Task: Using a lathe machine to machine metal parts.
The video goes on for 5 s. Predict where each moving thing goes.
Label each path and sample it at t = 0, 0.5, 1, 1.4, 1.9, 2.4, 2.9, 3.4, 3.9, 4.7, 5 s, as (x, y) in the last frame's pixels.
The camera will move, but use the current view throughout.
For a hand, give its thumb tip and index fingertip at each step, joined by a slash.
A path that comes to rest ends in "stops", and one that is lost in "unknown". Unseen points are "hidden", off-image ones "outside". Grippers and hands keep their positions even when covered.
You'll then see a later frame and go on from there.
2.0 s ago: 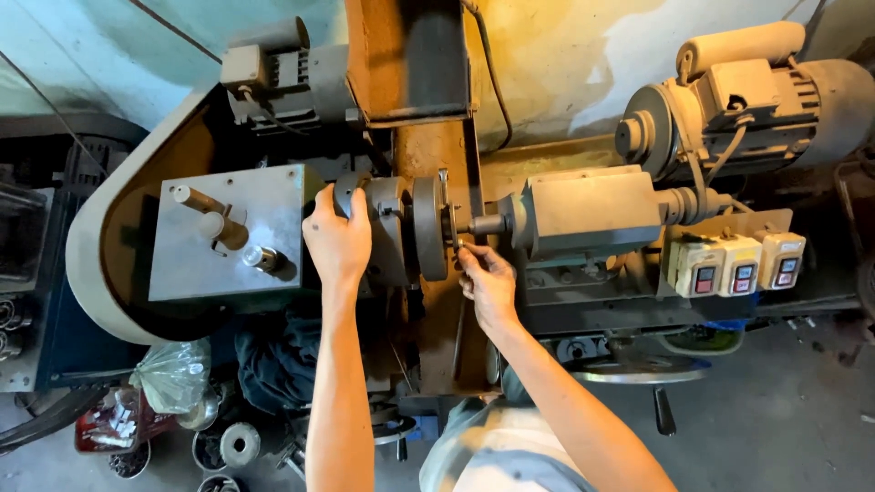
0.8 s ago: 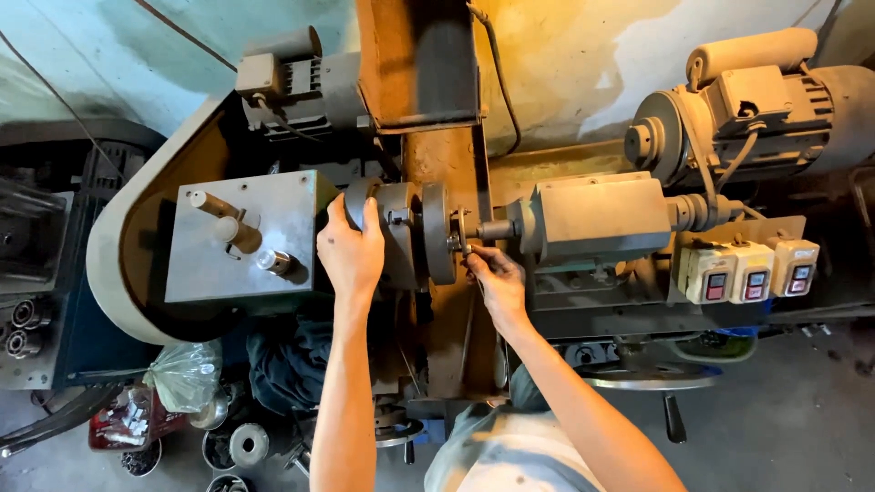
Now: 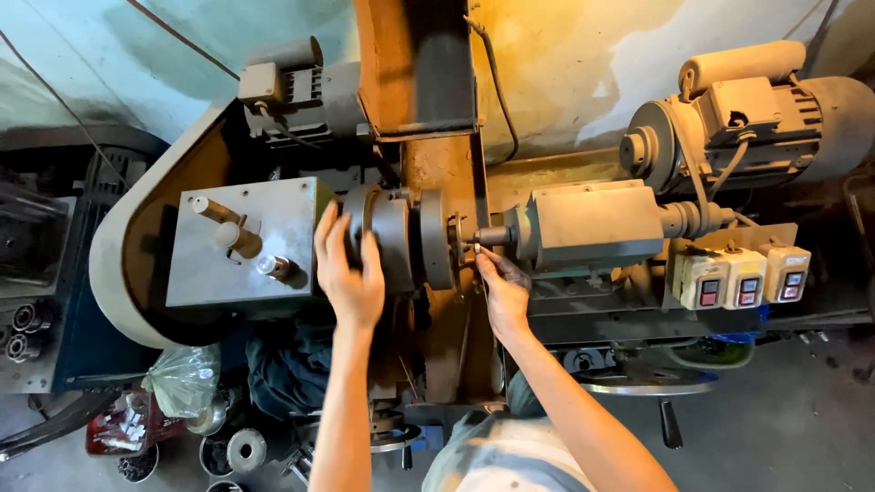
round lathe chuck: (396, 241) (401, 241) (400, 240) (400, 226) (388, 224) (393, 224) (373, 245) (375, 235) stops
steel wrench: (481, 256) (474, 265) (482, 298) (471, 324) stops
metal rod: (588, 187) (588, 187) (588, 187) (588, 187) (588, 187) (555, 181) (524, 179) (477, 332) (435, 351) (397, 377) (399, 374)
left hand: (366, 235)/(342, 215) (370, 214)/(347, 206) (367, 206)/(344, 198) (375, 176)/(345, 186) (380, 293)/(350, 278) (376, 166)/(350, 164) (363, 321)/(334, 304) (403, 446)/(380, 443) (368, 443)/(357, 441) (391, 440)/(392, 448) (302, 432)/(293, 440)
right hand: (478, 256)/(479, 251) (468, 265)/(469, 260) (479, 271)/(481, 267) (458, 333)/(456, 326) (451, 330)/(451, 332) (530, 177)/(533, 180) (517, 184)/(515, 180) (482, 325)/(477, 332) (433, 354)/(428, 357) (396, 380)/(390, 382) (396, 375)/(391, 379)

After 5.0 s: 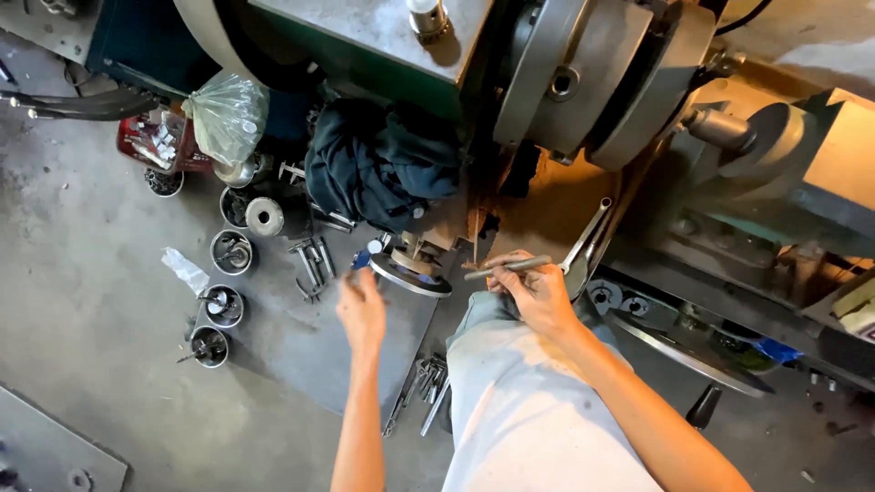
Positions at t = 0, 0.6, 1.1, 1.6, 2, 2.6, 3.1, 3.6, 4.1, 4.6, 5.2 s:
round lathe chuck: (596, 77) (596, 77) (596, 77) (596, 77) (558, 100) (591, 108) (582, 110) (566, 79) (566, 79) (566, 79) (557, 94)
metal rod: (507, 268) (513, 268) (513, 272) outside outside outside outside (594, 283) (574, 292) (819, 268) (868, 117)
small chrome handwheel: (410, 275) (415, 283) (416, 285) (436, 305) (436, 305) (436, 305) (436, 305) (436, 305) (402, 286) (504, 338) (504, 338)
left hand: (366, 271)/(352, 272) (398, 268)/(387, 273) (396, 266)/(388, 266) (513, 221)/(518, 190) (574, 15)/(520, 9) (535, 134)/(494, 92) (539, 156)/(514, 110) (380, 266)/(354, 269) (389, 281)/(364, 278) (435, 252)/(399, 235) (577, 20)/(537, 24)
right hand: (495, 265)/(486, 266) (499, 268)/(491, 265) (499, 272)/(492, 271) (848, 233)/(852, 211) (832, 90)/(823, 101) (830, 104)/(810, 114) outside (592, 276)/(573, 279) (570, 284)/(552, 286) (798, 266)/(783, 243) (816, 115)/(820, 115)

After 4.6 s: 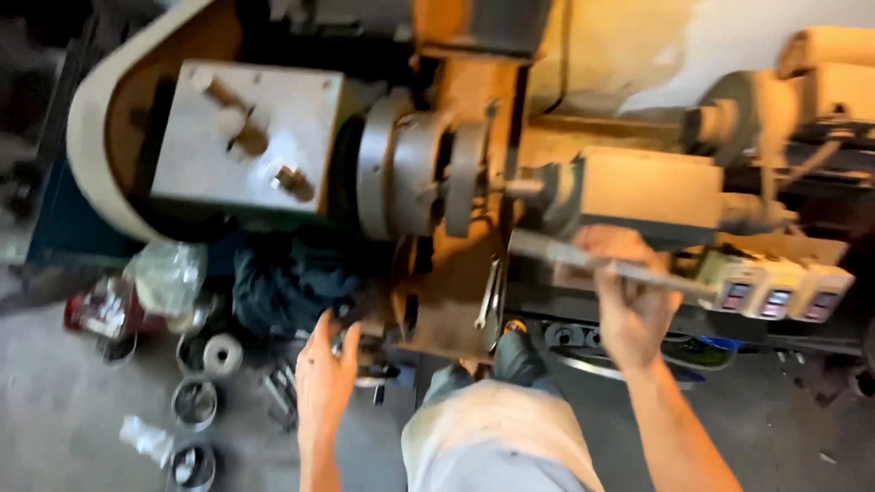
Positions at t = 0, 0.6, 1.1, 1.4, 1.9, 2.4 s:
metal rod: (612, 267) (605, 154) (608, 156) (607, 153) (604, 161) (637, 93)
left hand: (357, 330)/(323, 324) (411, 123)/(385, 130) (393, 214)/(362, 194) (423, 125)/(390, 132) (398, 251)/(368, 228) (406, 112)/(385, 122)
right hand: (600, 268)/(588, 253) (584, 157)/(586, 157) (584, 155)/(587, 158) (587, 149)/(589, 152) (581, 156)/(585, 160) (636, 77)/(626, 83)

